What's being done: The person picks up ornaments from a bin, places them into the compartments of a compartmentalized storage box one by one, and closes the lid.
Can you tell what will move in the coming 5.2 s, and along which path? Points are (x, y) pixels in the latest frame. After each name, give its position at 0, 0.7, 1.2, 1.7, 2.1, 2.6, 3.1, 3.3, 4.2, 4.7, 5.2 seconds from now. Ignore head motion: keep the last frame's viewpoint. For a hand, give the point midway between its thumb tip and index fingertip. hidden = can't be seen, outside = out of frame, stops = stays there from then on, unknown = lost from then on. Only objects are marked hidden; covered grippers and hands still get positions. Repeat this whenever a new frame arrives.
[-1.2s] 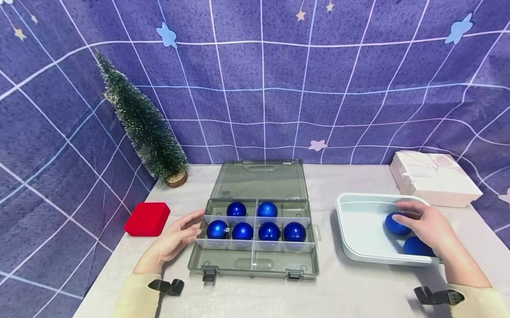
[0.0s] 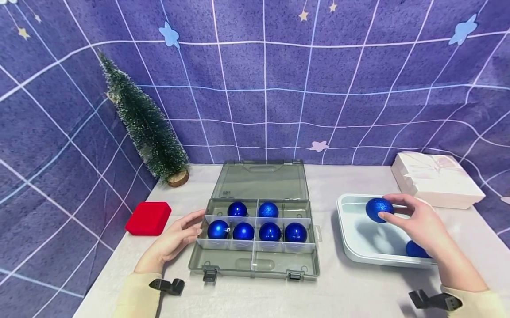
glittery blue ball ornament: (379, 210) (327, 212) (280, 229) (240, 249) (234, 254) (231, 257) stops
glittery blue ball ornament: (417, 250) (417, 250) (417, 250) (417, 250) (417, 250) (417, 250) (417, 250) (417, 250) (417, 250) (416, 250) (400, 249)
right hand: (376, 206) (323, 208) (275, 226) (234, 247) (226, 253) (237, 242) (311, 210) (337, 207) (401, 221) (396, 238) (393, 242)

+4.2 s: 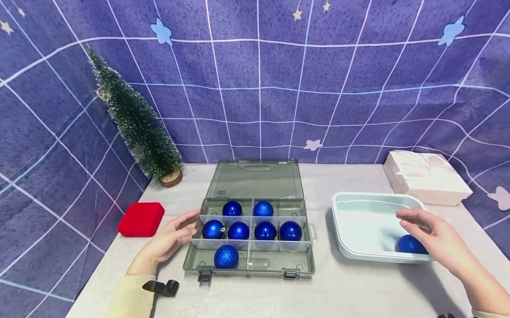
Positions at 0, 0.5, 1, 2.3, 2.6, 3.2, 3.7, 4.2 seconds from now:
glittery blue ball ornament: (412, 246) (408, 245) (393, 244) (301, 243) (285, 249) (277, 255) (276, 256) (273, 258)
right hand: (393, 218) (389, 235) (386, 238) (297, 237) (280, 244) (269, 252) (263, 253) (265, 254)

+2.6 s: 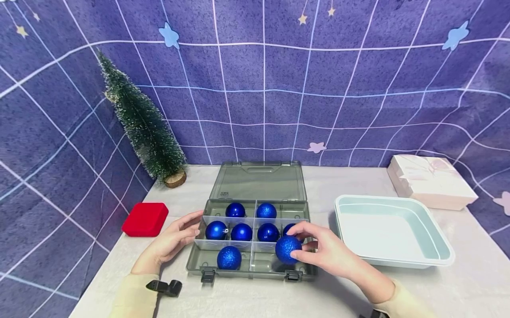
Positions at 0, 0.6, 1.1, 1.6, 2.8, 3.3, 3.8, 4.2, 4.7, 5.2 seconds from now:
glittery blue ball ornament: (288, 249) (280, 256) (279, 257) stops
translucent gray hinged storage box lid: (258, 181) (258, 181) (258, 181) (258, 181) (258, 181) (258, 181) (258, 181) (258, 172) (258, 166) (257, 171)
left hand: (195, 222) (195, 222) (195, 222) (195, 222) (201, 164) (206, 170) (206, 167) (201, 158) (193, 152) (183, 162)
right hand: (283, 245) (272, 253) (266, 254) (268, 255) (305, 163) (298, 171) (297, 173) (299, 168) (305, 166) (310, 168)

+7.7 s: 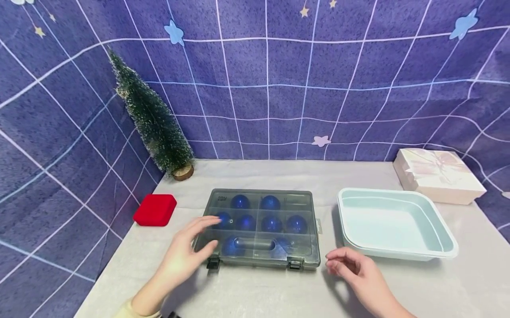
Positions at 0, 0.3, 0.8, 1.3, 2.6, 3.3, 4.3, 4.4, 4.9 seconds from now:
left hand: (215, 232) (258, 249) (268, 260) (267, 259) (268, 259) (268, 259) (222, 251) (206, 250) (192, 254)
right hand: (322, 260) (306, 286) (293, 285) (292, 285) (284, 269) (285, 259) (285, 255) (282, 254) (236, 278)

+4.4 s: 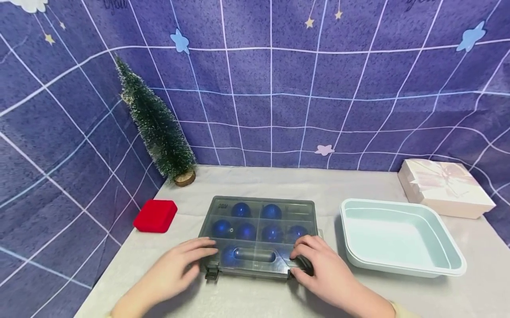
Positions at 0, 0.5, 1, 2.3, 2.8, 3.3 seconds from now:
left hand: (206, 258) (192, 263) stops
right hand: (284, 265) (235, 289) (218, 285) (205, 262) (207, 258) (207, 264)

